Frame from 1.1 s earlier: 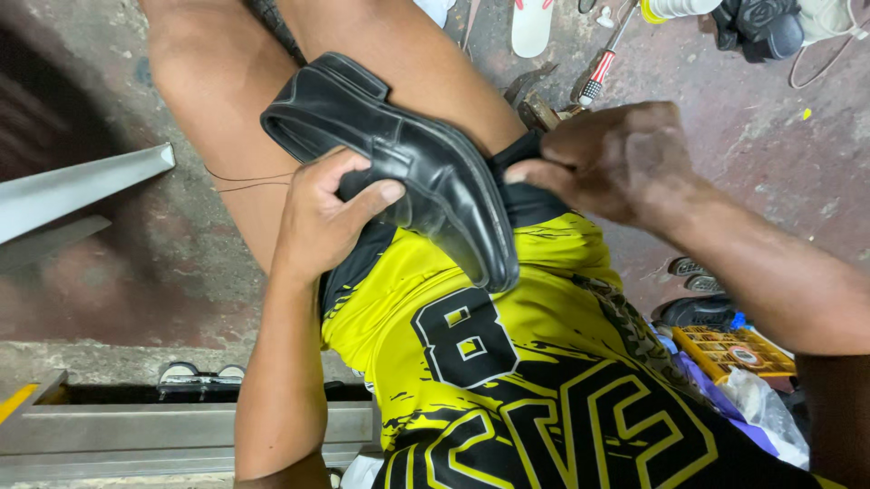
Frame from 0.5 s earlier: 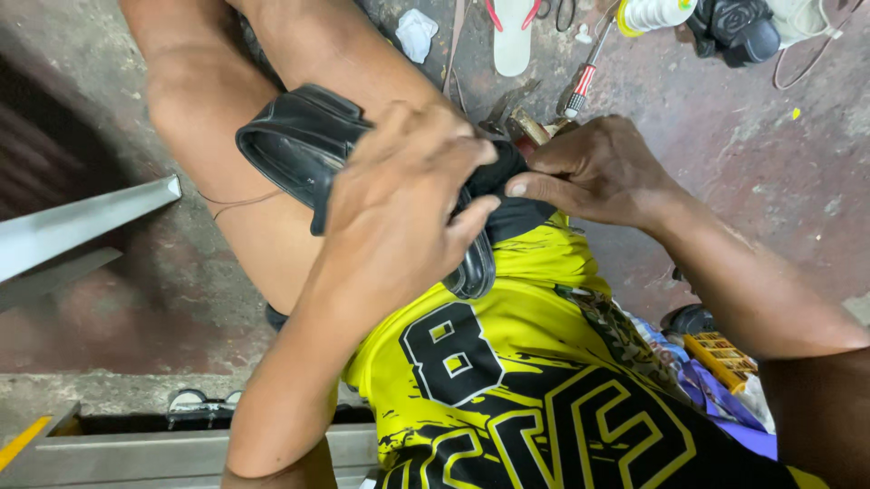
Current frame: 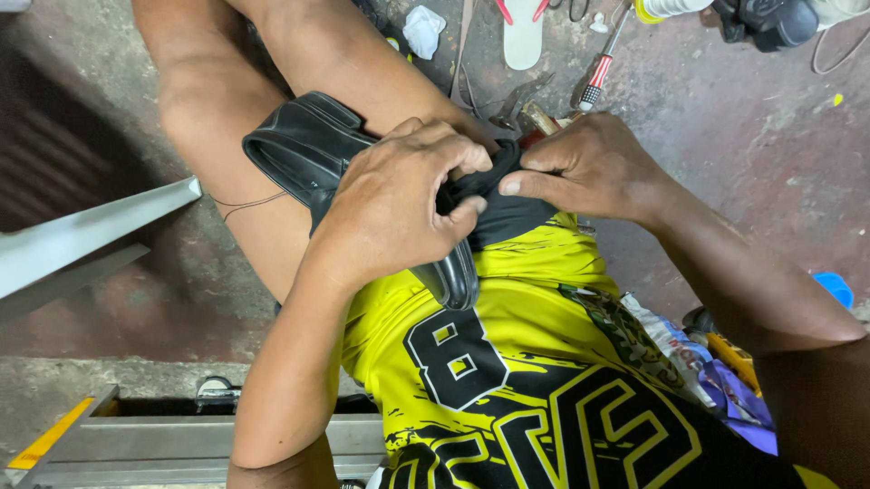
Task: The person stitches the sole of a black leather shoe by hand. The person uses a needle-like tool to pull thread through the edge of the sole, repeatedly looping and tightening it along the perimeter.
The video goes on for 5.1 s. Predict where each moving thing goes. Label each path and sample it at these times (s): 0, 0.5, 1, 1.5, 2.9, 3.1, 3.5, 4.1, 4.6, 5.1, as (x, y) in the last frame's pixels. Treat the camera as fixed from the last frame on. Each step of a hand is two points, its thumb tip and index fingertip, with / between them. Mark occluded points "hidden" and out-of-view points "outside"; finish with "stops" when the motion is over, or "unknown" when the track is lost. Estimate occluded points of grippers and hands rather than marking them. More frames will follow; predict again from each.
black leather shoe: (324, 163) (324, 163) (324, 163) (347, 197) (342, 183) (339, 182) (347, 184) (401, 170) (378, 187) (374, 187)
stitching awl: hidden hidden (503, 229) (458, 235) (493, 165) (496, 170) (501, 179) (508, 190) (486, 187) (491, 215)
dark stitching thread: (249, 204) (249, 204) (249, 204) (243, 197) (439, 211) (519, 100) (432, 114) (233, 200) (224, 232) (237, 185)
left hand: (473, 200)/(474, 165) (463, 179)/(452, 168) (443, 193)/(449, 166) (359, 273)/(351, 235) (452, 283)/(395, 153) (454, 274)/(401, 142) (461, 254)/(403, 122) (336, 196)/(349, 177) (219, 221)/(240, 233) (285, 213)/(240, 246)
right hand: (505, 188)/(559, 177) (503, 183)/(563, 171) (488, 257)/(503, 230) (438, 247)/(439, 237) (466, 165)/(488, 157) outside (495, 229)/(473, 185) (469, 225)/(475, 143) (448, 234)/(441, 169) (445, 250)/(443, 182)

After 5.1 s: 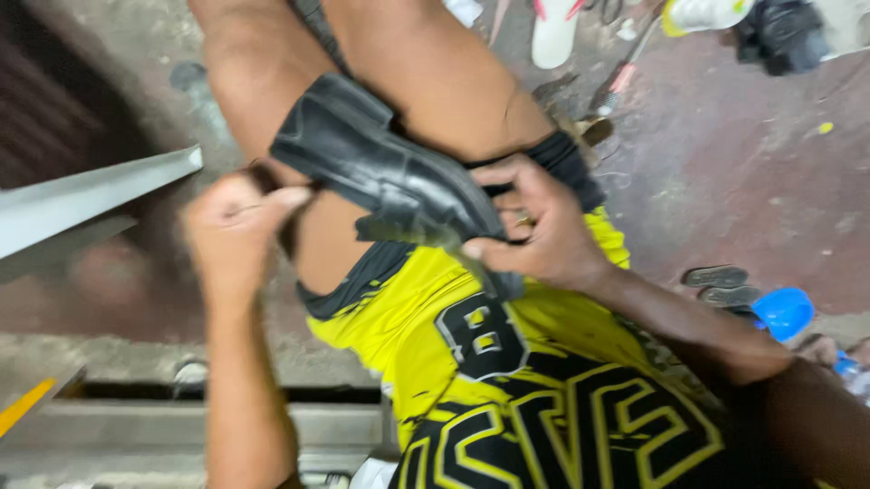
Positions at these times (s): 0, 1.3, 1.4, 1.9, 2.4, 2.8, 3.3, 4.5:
black leather shoe: (401, 181) (407, 187) (407, 189) (417, 188) (412, 190) (431, 198) (421, 251) (405, 313)
stitching awl: (522, 219) (554, 215) (576, 220) (567, 183) (495, 203) (533, 172) (549, 255) hidden
dark stitching thread: (258, 166) (274, 189) (276, 189) (269, 193) (269, 193) (269, 193) (269, 193) (474, 325)
left hand: (301, 200)/(251, 231) (386, 208)/(402, 214) (386, 206)/(401, 216) (387, 209)/(376, 213) (405, 221)/(416, 220) (403, 228)/(420, 216) (407, 290)/(397, 226) (399, 396)/(359, 251)
right hand: (474, 250)/(475, 182) (518, 266)/(519, 139) (540, 269)/(520, 151) (530, 195)/(537, 200) (455, 210)/(483, 217) (497, 181)/(505, 189) (541, 269)/(535, 278) (489, 451)/(443, 463)

